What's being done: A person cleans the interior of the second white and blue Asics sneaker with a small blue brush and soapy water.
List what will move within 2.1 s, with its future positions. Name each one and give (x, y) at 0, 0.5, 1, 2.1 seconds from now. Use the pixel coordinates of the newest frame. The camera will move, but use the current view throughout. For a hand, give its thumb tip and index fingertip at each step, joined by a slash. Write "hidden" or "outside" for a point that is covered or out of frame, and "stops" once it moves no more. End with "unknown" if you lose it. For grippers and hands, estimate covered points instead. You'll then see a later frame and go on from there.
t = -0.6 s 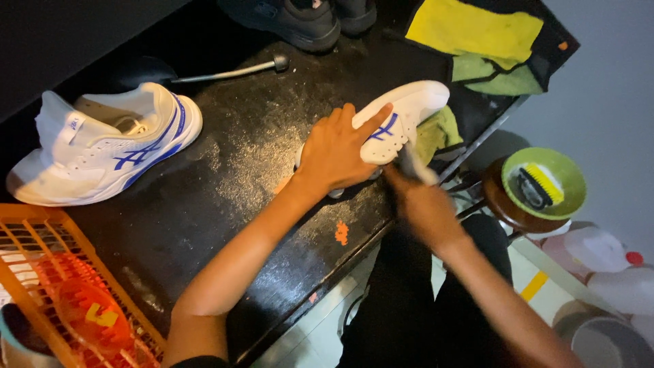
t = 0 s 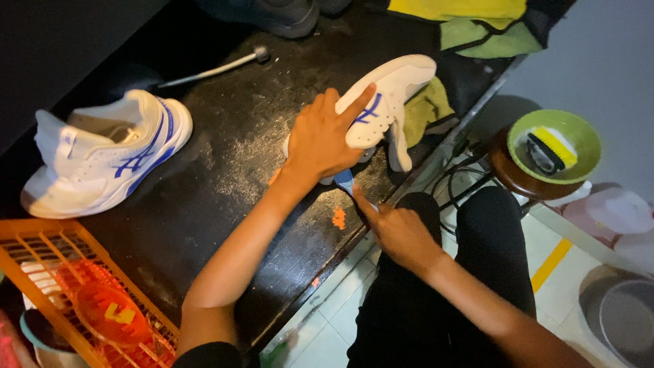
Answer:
white and blue Asics sneaker: (364, 114) (364, 103) (355, 88) (338, 26)
small blue brush: (349, 187) (451, 233) (464, 236) (426, 86)
left hand: (364, 144)/(373, 87) (345, 122)/(357, 73) (316, 102)/(337, 58) (319, 100)/(292, 10)
right hand: (373, 219)/(354, 191) (456, 233)/(429, 227) (465, 237)/(444, 221) (405, 122)/(426, 88)

